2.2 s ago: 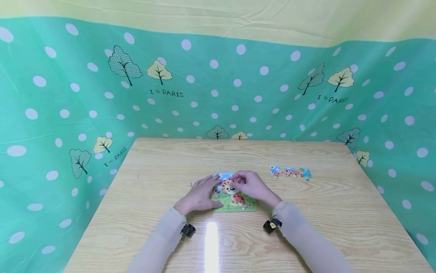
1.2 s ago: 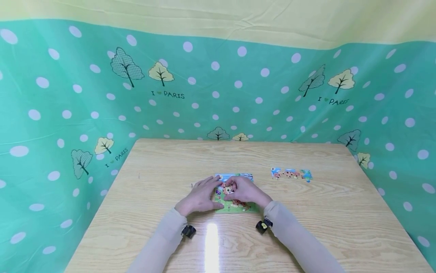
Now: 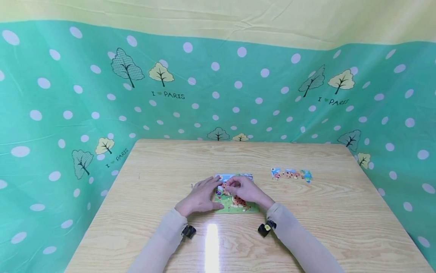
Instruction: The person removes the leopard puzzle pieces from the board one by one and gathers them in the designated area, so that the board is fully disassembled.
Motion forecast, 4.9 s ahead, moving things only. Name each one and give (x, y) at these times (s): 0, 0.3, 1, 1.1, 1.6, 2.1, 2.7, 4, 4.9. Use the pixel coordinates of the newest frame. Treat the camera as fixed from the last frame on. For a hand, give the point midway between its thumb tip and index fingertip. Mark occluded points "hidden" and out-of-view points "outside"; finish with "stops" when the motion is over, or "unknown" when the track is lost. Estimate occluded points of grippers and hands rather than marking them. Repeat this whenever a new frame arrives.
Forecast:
puzzle piece with leopard's left cheek: (223, 188) (224, 187) (231, 186) (233, 185) (246, 183) (260, 183) (275, 183) (278, 184) hidden
right hand: (223, 190) (224, 187) (231, 183) (234, 182) (247, 180) (262, 179) (277, 179) (277, 181) (254, 182)

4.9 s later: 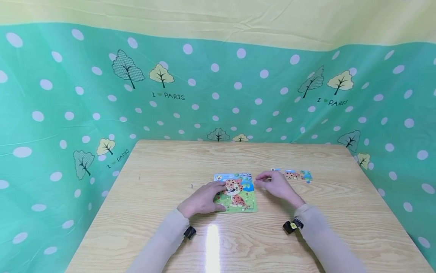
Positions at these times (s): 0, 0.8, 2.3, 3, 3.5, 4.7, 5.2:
puzzle piece with leopard's nose and eye: (235, 190) (235, 190) (235, 189) (233, 188) (234, 186) (255, 183) (269, 182)
right hand: (254, 182) (233, 192) (229, 192) (230, 186) (235, 185) (257, 179) (271, 177)

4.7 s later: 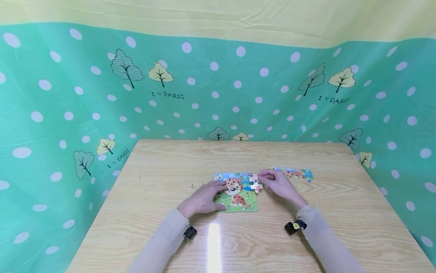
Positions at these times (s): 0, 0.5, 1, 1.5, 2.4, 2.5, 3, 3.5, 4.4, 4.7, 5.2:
puzzle piece with leopard's nose and eye: (255, 183) (270, 181) (283, 181) (293, 183) stops
right hand: (257, 178) (271, 177) (285, 177) (297, 180) (296, 181) (295, 181) (281, 181) (267, 183) (246, 192) stops

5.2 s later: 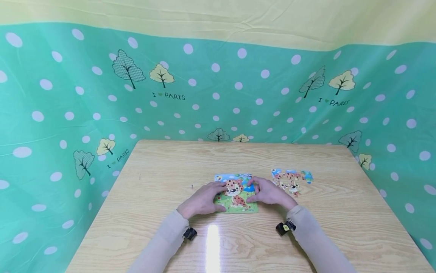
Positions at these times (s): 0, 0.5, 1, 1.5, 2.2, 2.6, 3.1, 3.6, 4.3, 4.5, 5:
blue and green puzzle edge piece: (248, 190) (248, 190) (247, 189) (247, 189) (250, 187) (259, 182) (275, 181) (291, 181) (308, 186) stops
right hand: (244, 196) (245, 195) (246, 192) (247, 192) (252, 186) (262, 181) (279, 178) (296, 177) (315, 183) stops

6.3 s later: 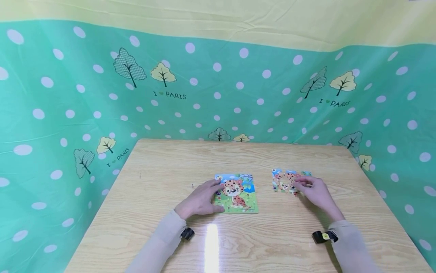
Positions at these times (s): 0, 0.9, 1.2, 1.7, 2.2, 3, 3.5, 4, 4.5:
right hand: (293, 183) (265, 187) (256, 189) (236, 195) (223, 204) (221, 206) (220, 205) (221, 204) (223, 198)

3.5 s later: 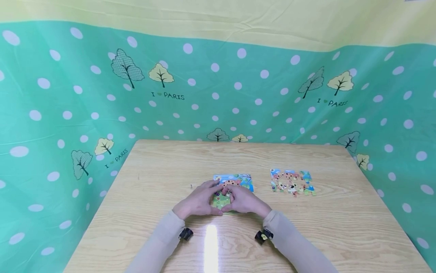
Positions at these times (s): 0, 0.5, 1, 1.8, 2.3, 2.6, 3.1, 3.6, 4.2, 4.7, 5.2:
green grass puzzle corner piece: (221, 202) (222, 201) (221, 201) (227, 198) (236, 197) (243, 196) (256, 196) (269, 197) (279, 199) stops
right hand: (219, 205) (220, 205) (221, 198) (227, 195) (237, 193) (243, 192) (258, 191) (270, 192) (279, 195) stops

